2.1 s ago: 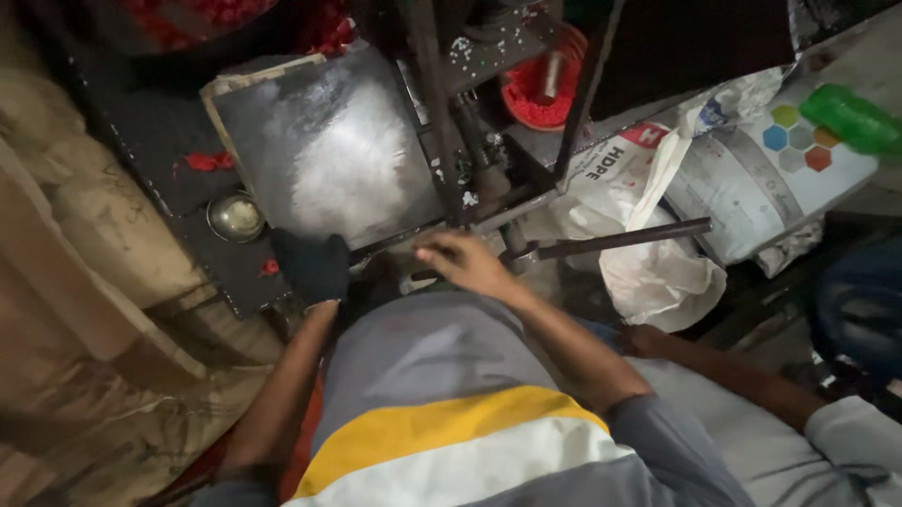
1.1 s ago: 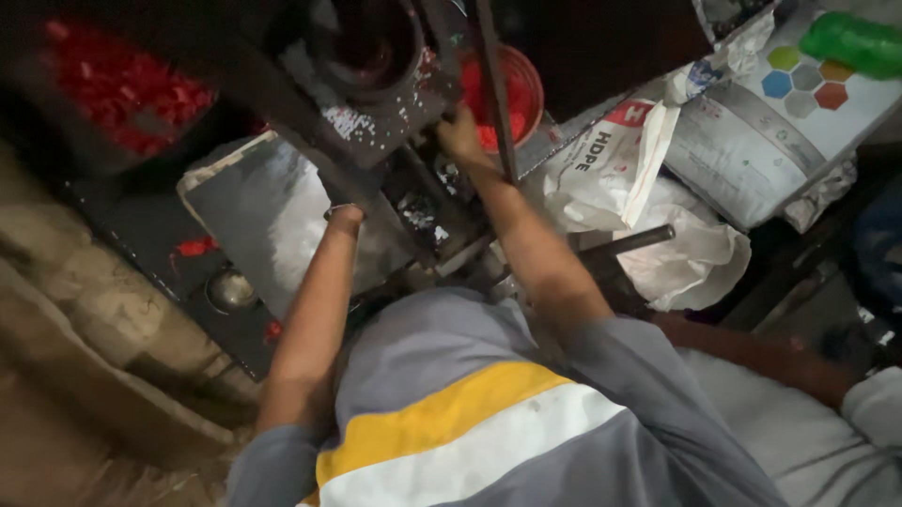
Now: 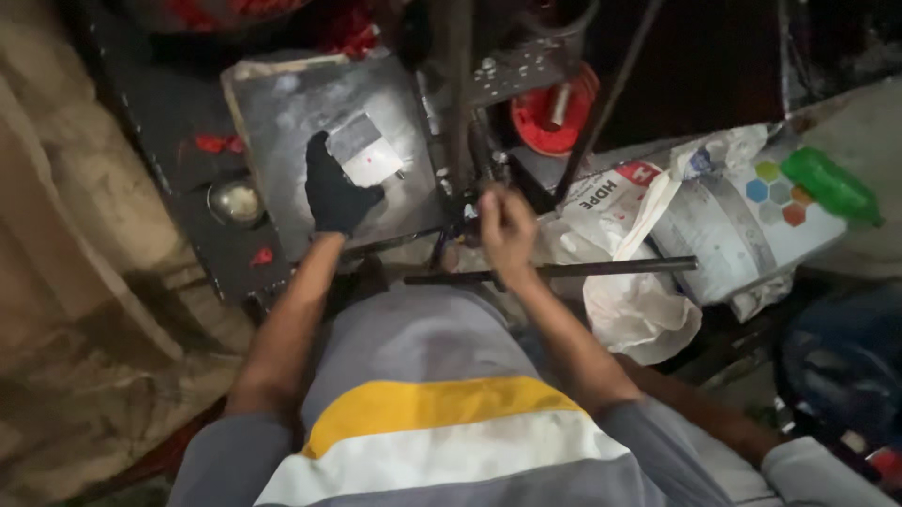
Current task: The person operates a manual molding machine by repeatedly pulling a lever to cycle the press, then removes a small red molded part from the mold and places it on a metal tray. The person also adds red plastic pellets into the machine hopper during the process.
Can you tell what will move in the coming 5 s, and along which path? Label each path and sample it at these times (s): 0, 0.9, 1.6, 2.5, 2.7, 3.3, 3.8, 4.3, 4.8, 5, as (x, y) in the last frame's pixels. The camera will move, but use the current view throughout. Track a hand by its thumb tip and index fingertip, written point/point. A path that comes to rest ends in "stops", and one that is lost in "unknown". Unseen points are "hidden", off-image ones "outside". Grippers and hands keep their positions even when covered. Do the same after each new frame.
steel mold half with guide pins: (354, 137) (333, 153) (317, 155) (301, 152) (293, 150) (293, 150) (293, 150) (300, 168) (312, 145) (314, 149)
steel mold half with cavity: (374, 162) (340, 180) (334, 173) (379, 205) (374, 196) (365, 205) (359, 203) (367, 209) (370, 194) (358, 186)
small red molded cap: hidden hidden hidden (375, 203) (373, 193) (370, 202) (356, 180) hidden hidden hidden
left hand: (385, 187)/(324, 131) (326, 153)/(321, 151) (335, 178)/(292, 132) (266, 138)/(264, 124) (292, 196)/(292, 185) (378, 231)/(338, 199) (331, 229)/(325, 212) (271, 174)/(258, 156) (297, 135)/(287, 113) (295, 132)/(291, 110)
right hand: (486, 198)/(486, 189) (332, 199)/(354, 130) (330, 200)/(349, 128) (366, 229)/(399, 175) (370, 225)/(400, 178) (375, 214)/(383, 201) (367, 179)/(367, 175) (360, 233)/(378, 178) (357, 221)/(384, 162) (342, 207)/(368, 146)

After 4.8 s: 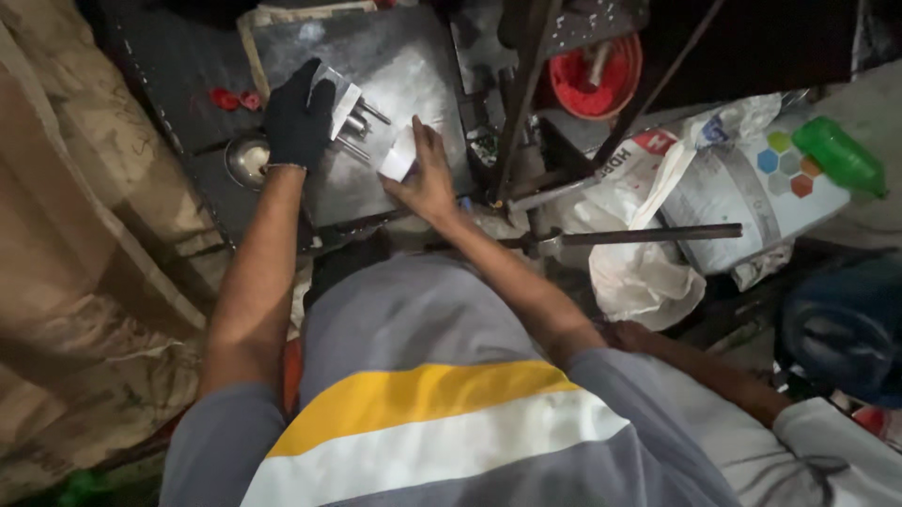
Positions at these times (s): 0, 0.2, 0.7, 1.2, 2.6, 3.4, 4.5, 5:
steel mold half with guide pins: (335, 100) (337, 104) (338, 89) (383, 114) (482, 21) (538, 57) stops
steel mold half with cavity: (399, 155) (385, 146) (369, 117) (402, 142) (490, 44) (525, 66) stops
steel clamp screw with T-bar handle: (544, 242) (544, 242) (544, 242) (544, 242) (544, 242) (511, 246) (529, 236) (555, 242)
left hand: (328, 85)/(316, 60) (325, 83)/(319, 58) (391, 146)/(314, 60) (407, 158)/(376, 88) (496, 46)/outside (390, 222)/(391, 212) (404, 288)/(392, 281) (500, 153)/(498, 144)
right hand: (387, 183)/(419, 119) (371, 168)/(402, 101) (404, 169)/(408, 143) (559, 136)/(564, 124) (545, 128)/(551, 127) (564, 218)/(568, 220) (655, 173)/(671, 186) outside

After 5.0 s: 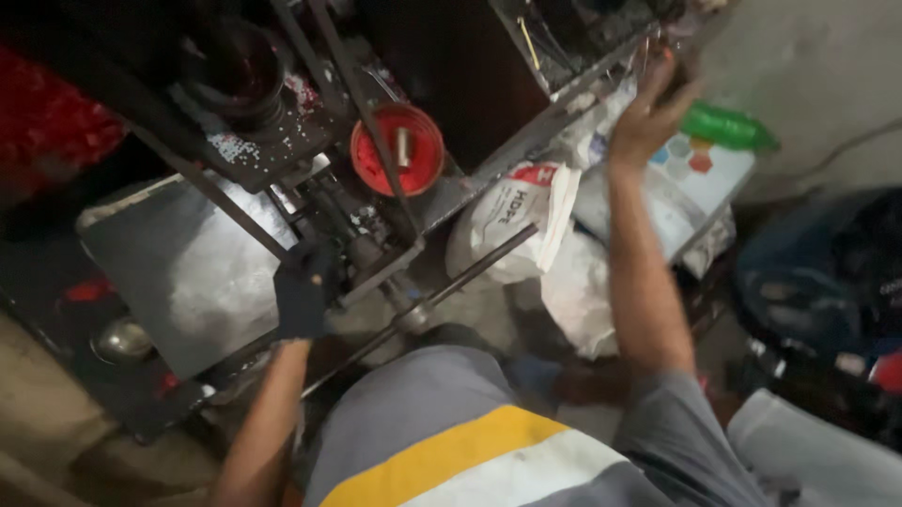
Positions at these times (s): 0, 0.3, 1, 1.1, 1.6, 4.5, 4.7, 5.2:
steel clamp screw with T-bar handle: (414, 315) (414, 315) (414, 315) (414, 315) (414, 315) (439, 327) (425, 332) (443, 323)
left hand: (321, 258)/(322, 250) (327, 245)/(338, 245) (322, 254)/(330, 253) (323, 254)/(332, 255) (322, 251)/(336, 260) (379, 359)/(372, 362) (323, 332)/(332, 332) (269, 306)/(269, 298)
right hand: (661, 73)/(692, 65) outside outside outside outside (373, 446)/(378, 439) (289, 434)/(296, 428) (316, 340)/(326, 341)

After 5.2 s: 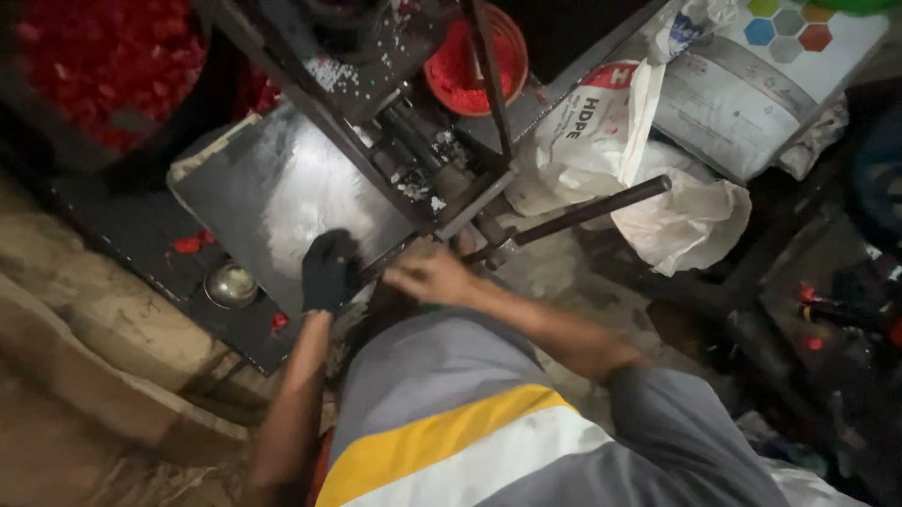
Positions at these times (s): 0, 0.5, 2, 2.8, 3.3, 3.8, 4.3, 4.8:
steel mold half with guide pins: hidden hidden (258, 236) (241, 247) (247, 238) (272, 242) (283, 260) (252, 235)
steel mold half with cavity: (388, 101) hidden (292, 243) (271, 258) (284, 254) (300, 247) (309, 264) (284, 243)
small steel scoop cup: (478, 59) (478, 59) (489, 53) (468, 78) stops
left hand: (346, 241)/(344, 233) (372, 132)/(345, 110) (328, 245)/(240, 242) (251, 257)/(262, 250) (280, 249)/(248, 234) (299, 258)/(245, 237) (300, 266)/(241, 240) (247, 214)/(232, 207)
right hand: (398, 271)/(406, 271) (418, 84)/(416, 82) (474, 71)/(482, 62) (294, 277)/(277, 207) (311, 275)/(293, 203) (322, 256)/(304, 208) (315, 261)/(305, 207) (293, 268)/(286, 197)

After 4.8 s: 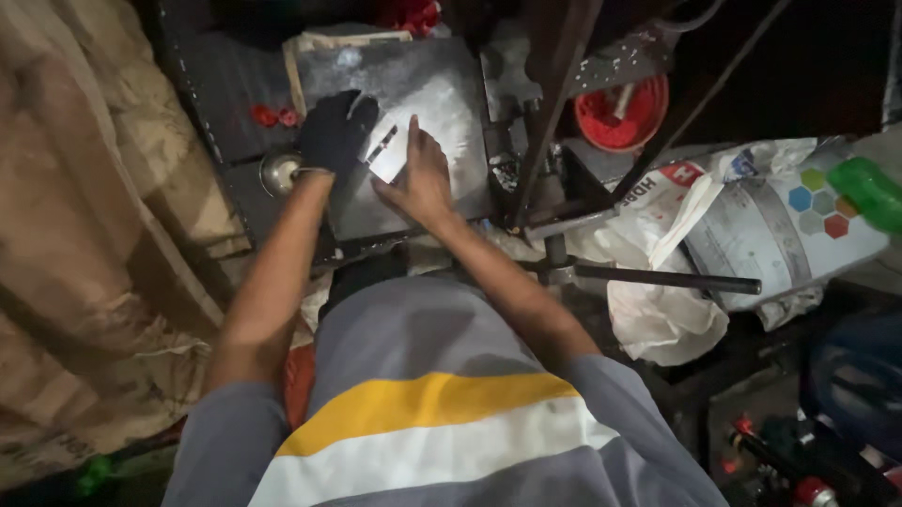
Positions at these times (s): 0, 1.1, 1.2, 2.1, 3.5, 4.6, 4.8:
steel mold half with guide pins: (371, 132) (357, 145) (357, 145) (357, 145) (388, 136) (421, 152) (449, 105)
steel mold half with cavity: (392, 156) (428, 201) (430, 199) (423, 197) (400, 166) (437, 179) (464, 132)
small red molded cap: hidden (423, 198) (426, 195) (402, 95) hidden hidden hidden
left hand: (373, 111)/(357, 95) (437, 231)/(405, 199) (438, 229)/(406, 198) (373, 239)/(372, 221) (398, 130)/(386, 91) (439, 199)/(393, 134) (467, 160)/(420, 88)
right hand: (378, 184)/(421, 116) (448, 208)/(450, 195) (446, 204)/(446, 195) (429, 121)/(424, 117) (375, 182)/(428, 121) (585, 180)/(592, 169) (583, 181)/(588, 170)

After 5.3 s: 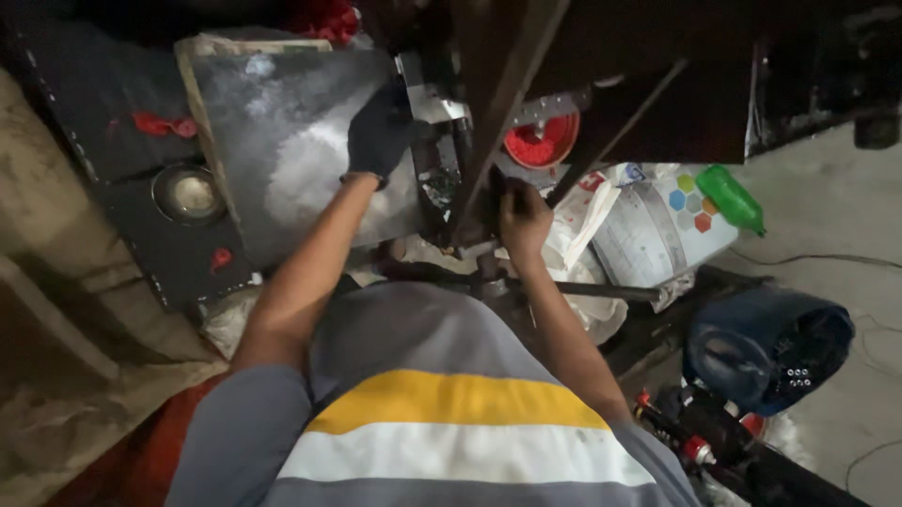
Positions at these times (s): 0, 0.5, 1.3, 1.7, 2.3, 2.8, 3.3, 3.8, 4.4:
steel mold half with guide pins: (427, 85) (450, 98) (473, 113) stops
steel mold half with cavity: (440, 108) (450, 115) (472, 122) stops
steel clamp screw with T-bar handle: (492, 284) (492, 284) (463, 290) (483, 300) (480, 283) (524, 293) (515, 295) stops
left hand: (433, 124)/(392, 60) (441, 120)/(433, 86) (382, 287)/(385, 271) (427, 304)/(411, 292) (351, 338)/(349, 329) (445, 231)/(440, 209) (466, 194)/(472, 198) (456, 196)/(460, 204) (463, 201)/(468, 200)
right hand: (508, 187)/(511, 179) (503, 191)/(508, 184) (448, 262)/(431, 255) (648, 319)/(637, 304) (610, 218)/(621, 233) (652, 204)/(655, 204) outside outside outside

